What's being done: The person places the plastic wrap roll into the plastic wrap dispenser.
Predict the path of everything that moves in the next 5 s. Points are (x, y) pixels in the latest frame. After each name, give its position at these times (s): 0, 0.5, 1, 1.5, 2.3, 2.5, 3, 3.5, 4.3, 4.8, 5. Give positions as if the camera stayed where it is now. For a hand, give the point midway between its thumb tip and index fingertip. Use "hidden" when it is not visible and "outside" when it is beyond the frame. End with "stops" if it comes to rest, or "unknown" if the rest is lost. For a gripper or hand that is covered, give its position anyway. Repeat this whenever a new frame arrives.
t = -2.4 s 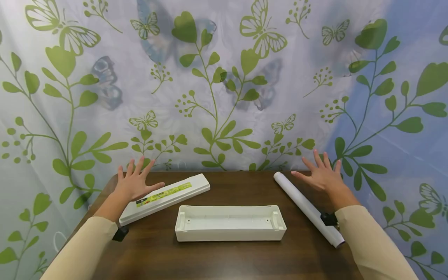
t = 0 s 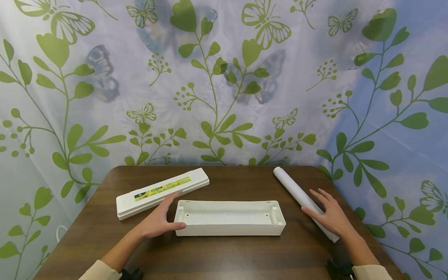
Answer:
white plastic wrap roll: (306, 203) (306, 203) (306, 203) (306, 204) (305, 203) (304, 203) (301, 202) (296, 197) (285, 195) (274, 194) (269, 195)
right hand: (311, 200) (313, 200) (316, 206) (315, 207) (314, 207) (313, 207) (310, 207) (306, 203) (297, 202) (287, 202) (283, 203)

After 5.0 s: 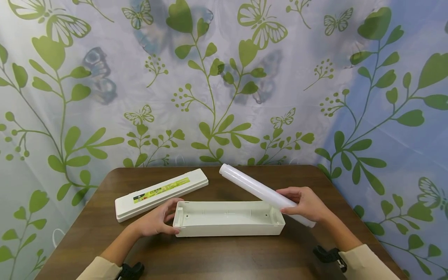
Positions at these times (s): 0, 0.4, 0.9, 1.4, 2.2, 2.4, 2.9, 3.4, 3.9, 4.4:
white plastic wrap roll: (267, 195) (260, 197) (253, 202) (246, 205) (232, 212) (230, 213) (229, 214) stops
right hand: (282, 202) (277, 203) (271, 208) (265, 209) (252, 214) (250, 215) stops

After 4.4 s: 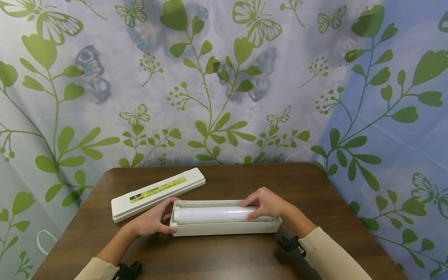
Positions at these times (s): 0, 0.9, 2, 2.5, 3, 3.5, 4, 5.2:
left hand: (181, 216) (181, 216) (181, 215) (180, 215) (174, 213) (162, 209) (147, 207) (129, 206)
right hand: (246, 214) (251, 211) (278, 199) (280, 201) (277, 205) (275, 208) (275, 209) (275, 212)

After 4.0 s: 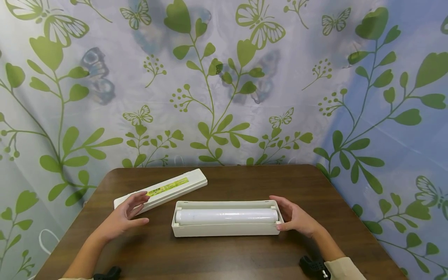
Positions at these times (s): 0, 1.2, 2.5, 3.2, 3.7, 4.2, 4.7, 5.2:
left hand: (149, 207) (131, 206) stops

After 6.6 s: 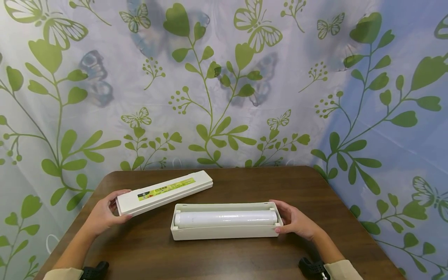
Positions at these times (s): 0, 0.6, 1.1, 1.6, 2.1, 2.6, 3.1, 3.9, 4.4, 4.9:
white dispenser lid with yellow-green label: (166, 191) (170, 186) (179, 184) (185, 182) (193, 180) (199, 181) (207, 187) (212, 190) (216, 191) (221, 193)
left hand: (133, 204) (136, 202) (144, 199) (150, 196) (157, 194) (162, 194) (169, 199) (173, 198) (176, 199) (179, 200)
right hand: (276, 216) (276, 216) (277, 212) (274, 203) (268, 192) (264, 184) (260, 181) (258, 182) (261, 187) (266, 189)

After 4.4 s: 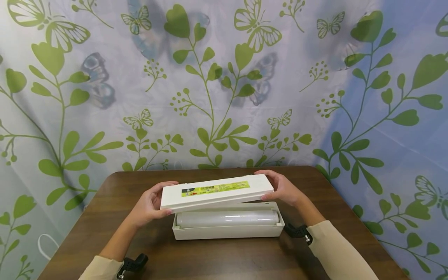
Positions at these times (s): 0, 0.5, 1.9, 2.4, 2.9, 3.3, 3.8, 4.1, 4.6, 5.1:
white dispenser lid with yellow-green label: (216, 191) (222, 192) (228, 203) (227, 206) stops
left hand: (177, 198) (179, 199) (185, 206) (184, 209) (185, 210) stops
right hand: (262, 186) (267, 189) (274, 203) (274, 206) (273, 208) stops

